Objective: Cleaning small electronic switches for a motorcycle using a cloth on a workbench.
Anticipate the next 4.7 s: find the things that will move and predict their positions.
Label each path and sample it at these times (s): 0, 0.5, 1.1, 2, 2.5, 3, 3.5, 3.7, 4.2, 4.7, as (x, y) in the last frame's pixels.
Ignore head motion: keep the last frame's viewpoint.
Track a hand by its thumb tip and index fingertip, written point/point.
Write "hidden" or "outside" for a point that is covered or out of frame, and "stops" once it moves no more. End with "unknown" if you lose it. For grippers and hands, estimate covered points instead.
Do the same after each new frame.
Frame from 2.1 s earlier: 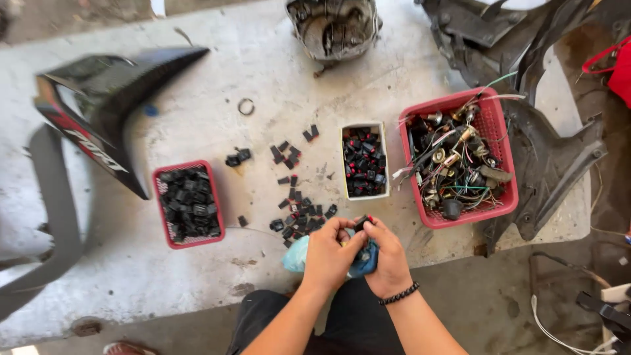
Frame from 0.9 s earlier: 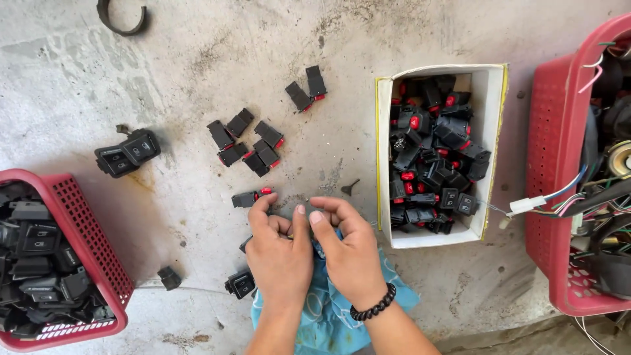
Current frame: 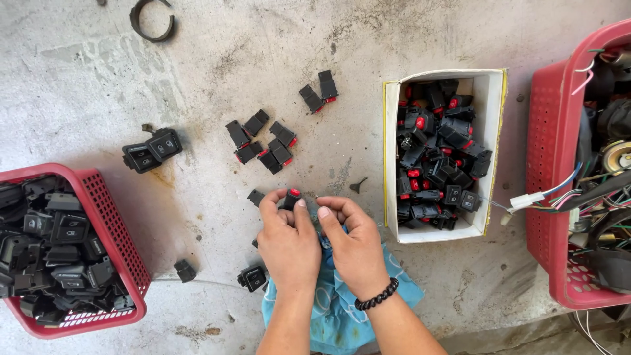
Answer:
blue patterned cloth: (337, 306) (338, 319) (341, 316) (344, 316) outside outside outside outside outside hidden
small black switch with red button: (291, 199) (325, 211) (306, 205) (357, 246) outside outside hidden hidden hidden hidden
left hand: (297, 207)/(284, 193) (328, 221)/(321, 203) (312, 215)/(278, 203) (331, 230)/(343, 246) (482, 354)/(469, 345) outside outside unknown
right hand: (322, 215)/(316, 204) (332, 215)/(325, 205) (312, 203)/(305, 203) (354, 233)/(348, 218) (485, 349)/(444, 327) outside outside outside unknown

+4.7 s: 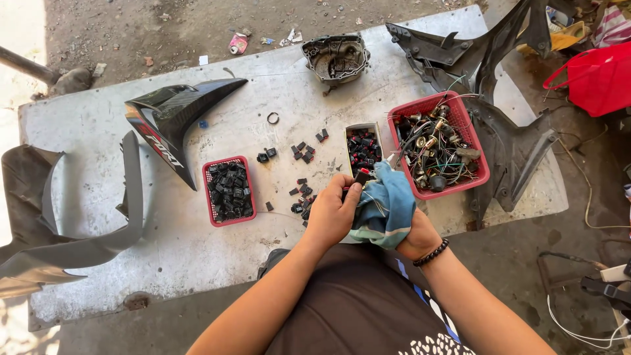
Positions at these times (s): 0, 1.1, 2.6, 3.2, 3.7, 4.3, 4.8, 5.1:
blue patterned cloth: (385, 205) (379, 201) (372, 190) (366, 176) (368, 178) (373, 191) (368, 179) (377, 183)
small black switch with red button: (362, 177) (341, 169) (347, 197) hidden hidden hidden hidden (362, 178)
left hand: (358, 185)/(357, 190) (338, 178)/(343, 178) (357, 194)/(356, 199) (355, 195)/(354, 202) (359, 195)/(357, 204) (365, 197)/(363, 201) (359, 192)/(358, 198) (355, 187)/(357, 196)
right hand: (376, 224)/(369, 223) (380, 198)/(371, 203) (374, 178)/(362, 179) (364, 179)/(367, 182) (367, 180)/(370, 187) (372, 180)/(376, 192) (368, 182)/(362, 177) (384, 147)/(373, 162)

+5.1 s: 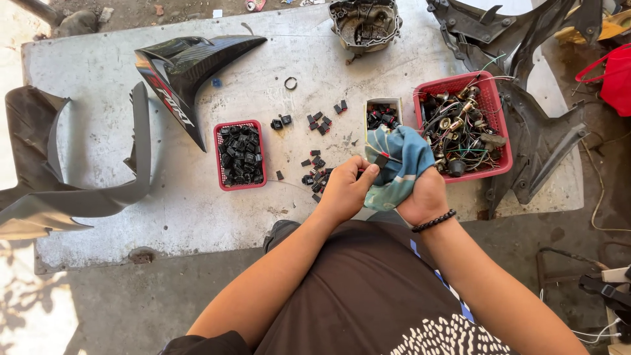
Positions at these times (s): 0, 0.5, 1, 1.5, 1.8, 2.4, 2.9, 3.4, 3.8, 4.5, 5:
blue patterned cloth: (399, 166) (395, 170) (388, 154) (387, 156) (389, 160) (386, 156) (388, 156) (388, 158) (395, 163) (386, 188) (382, 193)
small black switch with red button: (381, 160) (381, 159) (380, 159) hidden hidden hidden hidden hidden (379, 173) (371, 158) (372, 165)
left hand: (373, 168)/(373, 178) (372, 165)/(378, 176) (377, 164)/(381, 185) (372, 164)/(377, 188) (378, 166)/(379, 189) (373, 164)/(377, 185) (380, 167)/(381, 184) (378, 170)/(377, 175) (381, 179)/(377, 176) (368, 166)/(365, 166) (369, 170)/(366, 170)
right hand: (411, 128)/(397, 143) (403, 140)/(387, 148) (394, 155)/(385, 168) (382, 160)/(384, 171) (396, 147)/(382, 163) (383, 158)/(382, 164) (387, 161)/(389, 166) (385, 159)/(386, 164) (401, 155)/(397, 155) (394, 172)/(381, 169) (383, 164)/(379, 163)

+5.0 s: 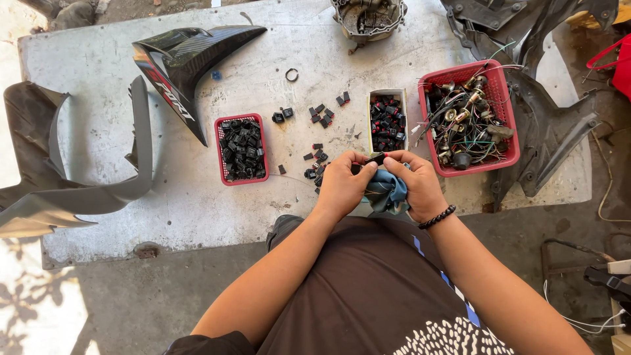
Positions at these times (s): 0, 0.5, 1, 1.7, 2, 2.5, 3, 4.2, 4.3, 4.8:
blue patterned cloth: (386, 189) (379, 190) (371, 163) (363, 157) (366, 171) (363, 180) (359, 175) (349, 157) (350, 156) (355, 147)
small black switch with red button: (377, 160) (373, 161) (365, 135) (346, 141) (351, 153) hidden hidden hidden hidden (344, 141)
small black switch with red button: (356, 169) (352, 164) (349, 150) hidden hidden hidden hidden hidden hidden hidden
left hand: (373, 166)/(370, 165) (368, 156)/(367, 160) (363, 142)/(361, 145) (349, 145)/(353, 137) (355, 163)/(352, 148) (356, 179)/(351, 176) (352, 173)/(347, 168) (340, 144)/(340, 143) stops
right hand: (388, 159)/(383, 158) (375, 162)/(371, 166) (370, 136)/(367, 141) (374, 135)/(366, 141) (355, 154)/(359, 151) (351, 166)/(351, 167) (347, 154)/(345, 157) (346, 138)/(346, 139) (349, 137)/(349, 140) (360, 118)/(357, 128)

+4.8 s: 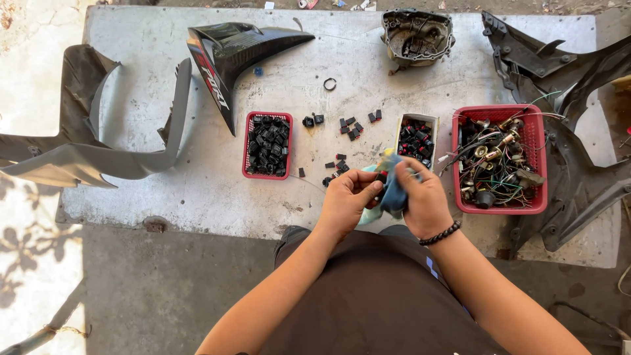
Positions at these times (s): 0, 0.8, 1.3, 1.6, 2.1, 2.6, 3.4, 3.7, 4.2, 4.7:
blue patterned cloth: (392, 187) (396, 192) (394, 194) (403, 191) (402, 186) (406, 184) (405, 186) (406, 187) (405, 187) (395, 191)
left hand: (381, 181)/(378, 176) (388, 192)/(389, 184) (386, 190)/(388, 183) (380, 179)/(382, 172) (377, 173)/(379, 168) (381, 175)/(390, 176) (373, 169)/(387, 175) (377, 172)/(384, 172) (379, 179)/(386, 182) (383, 182)/(388, 186)
right hand: (402, 160)/(397, 169) (394, 160)/(396, 177) (397, 167)/(396, 177) (423, 158)/(403, 166) (418, 148)/(408, 171) (415, 157)/(409, 170) (408, 164)/(404, 170) (400, 172)/(405, 167) (417, 161)/(410, 168) (398, 167)/(388, 183)

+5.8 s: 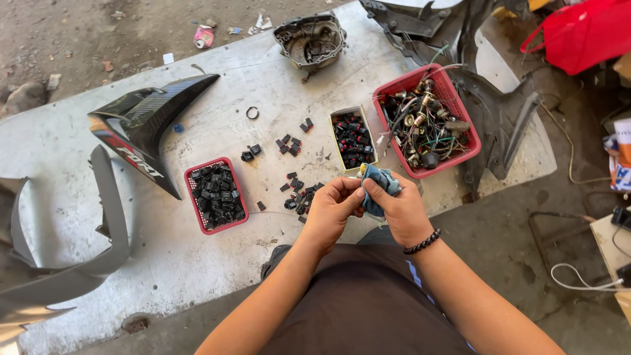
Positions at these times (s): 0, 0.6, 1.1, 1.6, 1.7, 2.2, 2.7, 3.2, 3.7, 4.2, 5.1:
blue patterned cloth: (376, 192) (377, 193) (365, 190) (367, 185) (360, 187) (366, 185) (373, 184) (359, 192) (356, 190) (360, 191) (353, 212)
small black switch with red button: hidden hidden hidden (352, 181) (352, 181) (352, 185) (353, 183) hidden hidden hidden (336, 186)
small black switch with red button: hidden hidden hidden hidden hidden hidden (354, 199) hidden hidden hidden (325, 203)
left hand: (363, 190)/(365, 184) (365, 195)/(365, 191) (352, 186)/(356, 184) (342, 182)/(352, 180) (344, 186)/(355, 184) (346, 188)/(358, 185) (344, 184)/(359, 196) (347, 190)/(356, 209) (344, 187)/(348, 209) (343, 186)/(352, 207) (339, 192)/(339, 193)
right hand: (365, 174)/(369, 185) (365, 175)/(363, 190) (345, 181)/(354, 184) (370, 163)/(362, 177) (344, 184)/(351, 184) (363, 166)/(360, 183) (374, 160)/(367, 177) (359, 172)/(355, 187) (361, 172)/(354, 191) (346, 185)/(356, 195) (351, 185)/(347, 185)

